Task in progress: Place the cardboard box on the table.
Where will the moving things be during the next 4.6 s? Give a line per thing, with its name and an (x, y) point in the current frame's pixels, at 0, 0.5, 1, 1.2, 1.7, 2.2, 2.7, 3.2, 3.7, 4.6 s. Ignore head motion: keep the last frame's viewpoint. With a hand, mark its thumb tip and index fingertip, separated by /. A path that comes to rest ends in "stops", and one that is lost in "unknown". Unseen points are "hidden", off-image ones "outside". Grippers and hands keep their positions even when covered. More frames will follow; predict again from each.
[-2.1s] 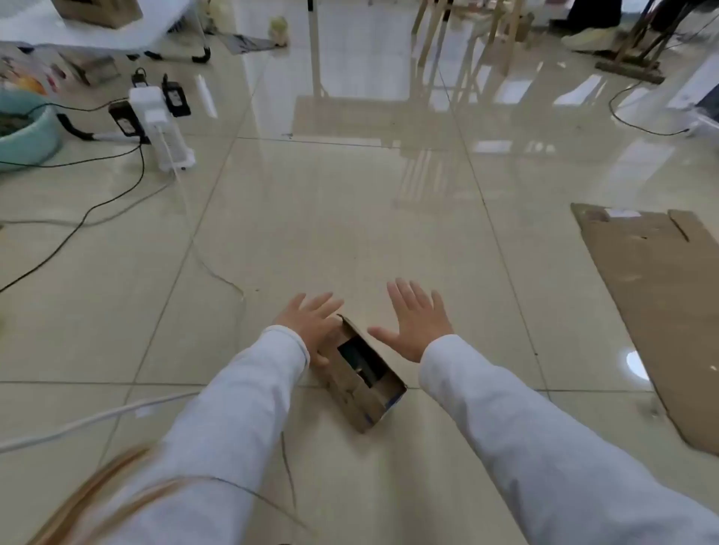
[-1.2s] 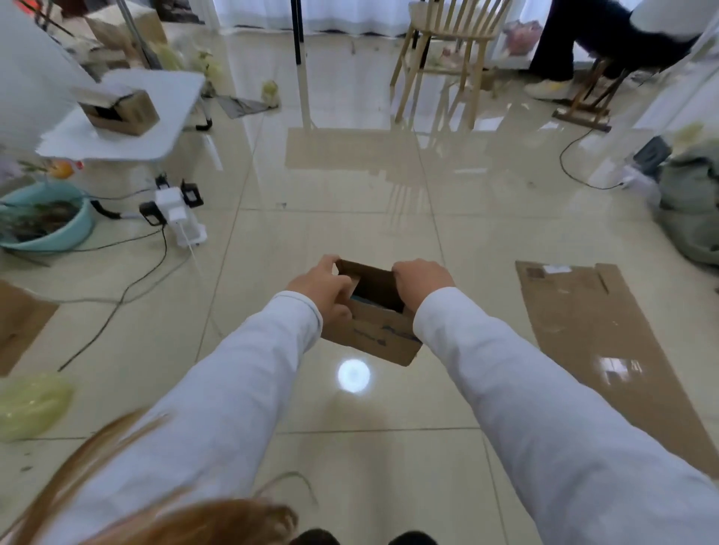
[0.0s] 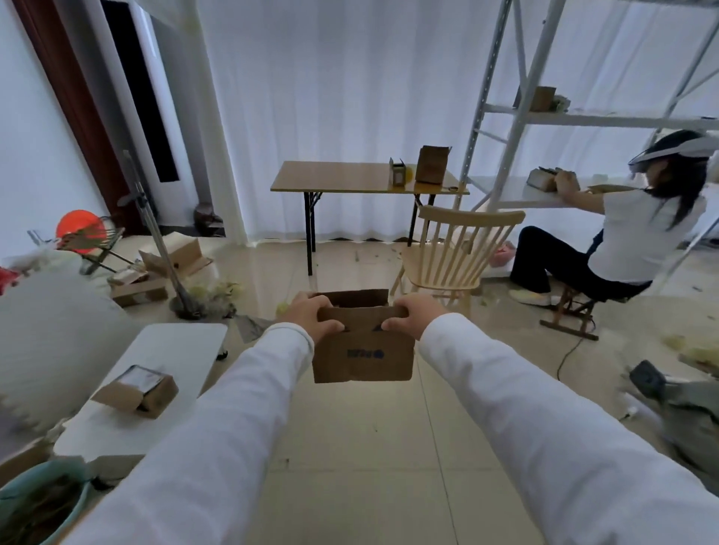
cardboard box with blue logo: (363, 339) (372, 246) (377, 208) (377, 203) (361, 180) (363, 171) (366, 166) (362, 160) (362, 156) (369, 163)
left hand: (344, 322)/(336, 314) (360, 239)/(354, 234) (365, 201)/(359, 198) (367, 197)/(361, 194) (354, 176)/(348, 174) (355, 167)/(350, 166) (358, 161)/(355, 161) (355, 155)/(352, 155) (355, 152)/(352, 152) (362, 153)/(358, 152)
right hand: (379, 322)/(388, 320) (383, 239)/(389, 240) (385, 201)/(390, 202) (385, 196)/(390, 198) (368, 174)/(371, 175) (368, 164)/(372, 164) (372, 158)/(373, 161) (367, 153)/(370, 154) (366, 151)/(370, 149) (371, 154)/(376, 155)

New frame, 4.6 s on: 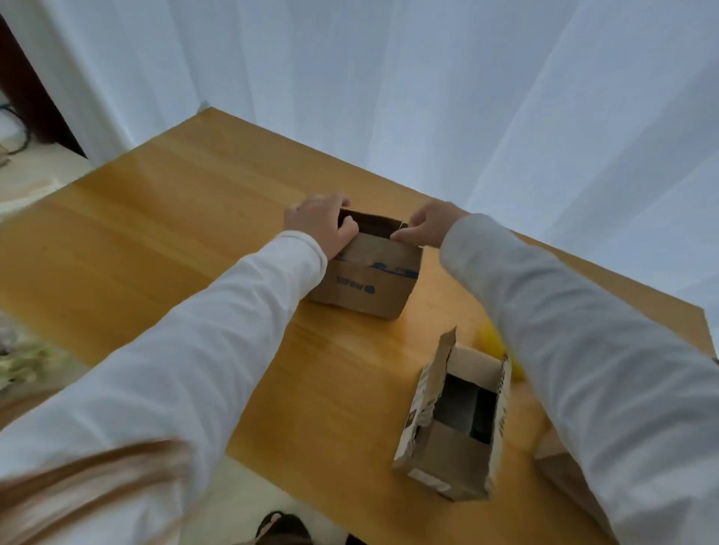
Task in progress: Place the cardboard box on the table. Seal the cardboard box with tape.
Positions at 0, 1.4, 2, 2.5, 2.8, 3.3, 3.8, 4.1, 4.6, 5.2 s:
cardboard box with blue logo: (366, 267) (343, 314) stops
small cardboard box with white labels: (455, 418) (460, 422) (487, 279) (491, 317) stops
yellow tape roll: (495, 343) (495, 343) (513, 333) (471, 359) (466, 365) (462, 364) (471, 363) (471, 366) (466, 367) (464, 365)
left hand: (350, 215)/(345, 200) (437, 383)/(426, 379) (481, 267)/(463, 257) (500, 364)/(490, 330) (494, 386)/(482, 343) (475, 358)/(467, 359) (485, 373)/(474, 345) (496, 372)/(484, 349) (478, 346)/(467, 342) (493, 378)/(471, 346)
right hand: (390, 234)/(412, 247) (563, 340)/(547, 319) (510, 357)/(514, 339) (499, 345)/(495, 338) (483, 347)/(474, 346) (478, 346)/(453, 348) (498, 350)/(468, 349) (494, 352)/(470, 349) (485, 353)/(472, 363) (487, 350)/(465, 349)

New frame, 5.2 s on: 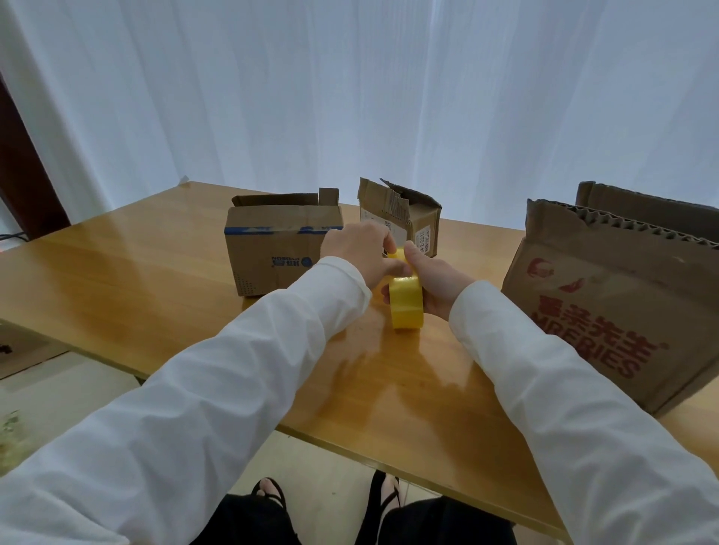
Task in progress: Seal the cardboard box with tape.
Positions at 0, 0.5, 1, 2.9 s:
left hand: (411, 258)/(390, 243) (412, 262)/(399, 244) (419, 263)/(407, 257) (410, 239)/(400, 238)

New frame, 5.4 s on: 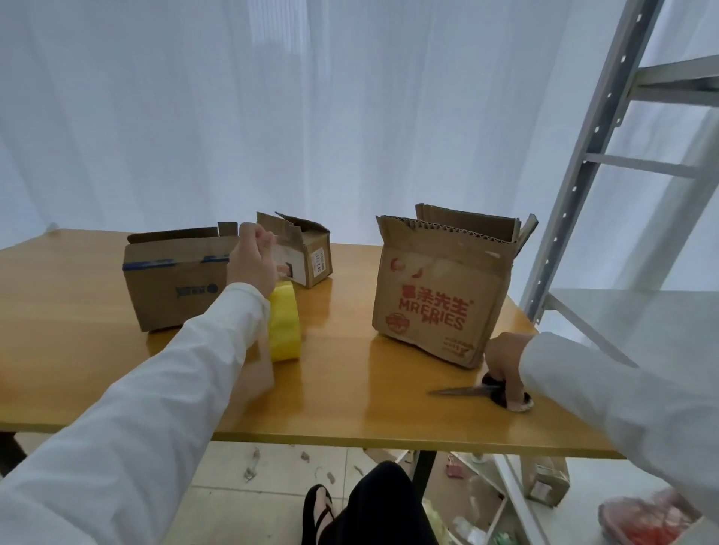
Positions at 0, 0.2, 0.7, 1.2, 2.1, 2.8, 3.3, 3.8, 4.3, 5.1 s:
cardboard box with blue logo: (183, 280) (183, 280) (183, 280) (183, 280) (183, 280) (183, 280) (183, 280) (183, 280) (183, 280) (199, 276)
yellow tape roll: (283, 321) (281, 318) (284, 319) (279, 323) (273, 326) (277, 317) (289, 318) (275, 308) (320, 288) (325, 300)
black-handled scissors: (485, 391) (469, 394) (440, 379) (336, 277) (311, 284) (342, 312) stops
piece of clear tape: hidden hidden hidden hidden (245, 192) (258, 205) (295, 230) (326, 206) (325, 248) (320, 233)
left hand: (266, 230)/(267, 239) (261, 229)/(262, 237) (279, 228)/(283, 237) (274, 239)/(273, 248) (246, 207)/(243, 204) (291, 275)/(261, 215) (305, 283)/(292, 229) (277, 267)/(245, 221) (325, 255)/(323, 242) (206, 218)/(205, 206)
right hand: (509, 405)/(506, 386) (488, 389)/(488, 384) (458, 384)/(464, 377) (342, 311)/(355, 276) (320, 302)/(335, 296) (350, 317)/(366, 324) (328, 200)/(284, 230) (331, 212)/(331, 212) (319, 253)/(323, 259) (299, 280)/(323, 240)

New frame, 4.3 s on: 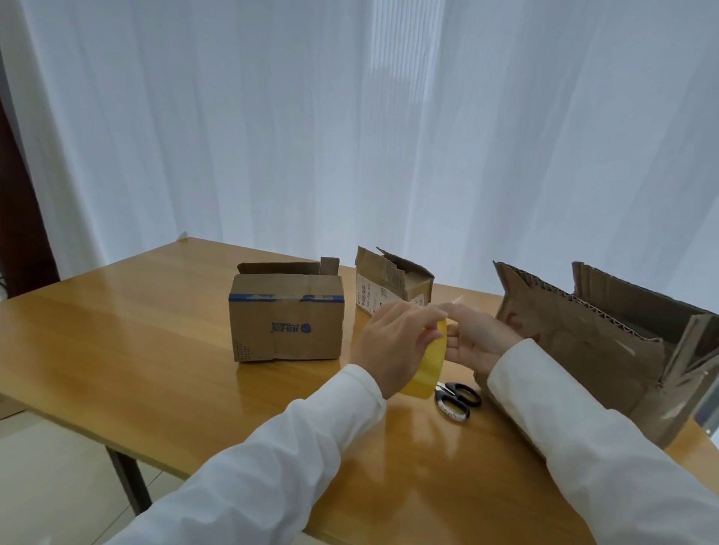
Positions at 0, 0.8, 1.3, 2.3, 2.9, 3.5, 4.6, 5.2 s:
cardboard box with blue logo: (286, 312) (291, 314) (290, 329) (282, 405) stops
piece of clear tape: (433, 303) (426, 283) (390, 277) (335, 293) (311, 300) (325, 309) (328, 317) (330, 319)
left hand: (441, 324)/(441, 309) (312, 259)/(312, 246) (320, 271)/(322, 272) (326, 314)/(317, 326) (322, 284)/(315, 312) (323, 267)/(324, 309) (328, 265)/(327, 311) (327, 250)/(330, 316)
right hand: (426, 310)/(427, 314) (396, 333)/(428, 290) (387, 279)/(387, 280) (329, 297)/(334, 303) (312, 314)/(315, 310) (326, 317)/(322, 304) (329, 323)/(330, 316) (338, 319)/(328, 317)

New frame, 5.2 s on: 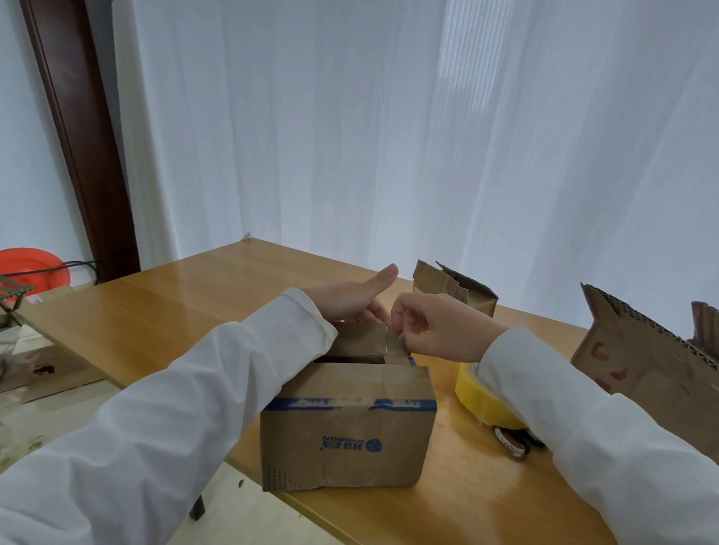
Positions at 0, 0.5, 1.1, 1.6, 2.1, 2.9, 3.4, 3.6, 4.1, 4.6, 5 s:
cardboard box with blue logo: (347, 414) (347, 415) (349, 419) (352, 423) (357, 425) (357, 427) (358, 427) (350, 394) (335, 335) stops
yellow tape roll: (488, 397) (488, 397) (488, 397) (488, 397) (488, 397) (488, 397) (488, 397) (488, 397) (502, 372) (504, 380) (497, 379)
piece of clear tape: (394, 334) (392, 334) (395, 337) (402, 339) (402, 341) (404, 344) (413, 346) hidden hidden hidden hidden
left hand: (397, 263)/(391, 329) (394, 261)/(396, 330) (396, 336)/(396, 315) (405, 333)/(399, 315) (404, 336)/(395, 298) (409, 330)/(395, 330) (408, 346)/(402, 350) (380, 310)/(373, 316) (477, 349)/(451, 303) (449, 304)/(450, 311) (471, 299)/(466, 292)
right hand: (402, 334)/(394, 332) (397, 330)/(389, 329) (400, 333)/(396, 322) (401, 326)/(397, 315) (400, 322)/(395, 333) (414, 319)/(407, 321) (415, 328)/(410, 333) (469, 351)/(481, 325) (465, 375)/(479, 376) (463, 349)/(457, 356) (451, 337)/(473, 311)

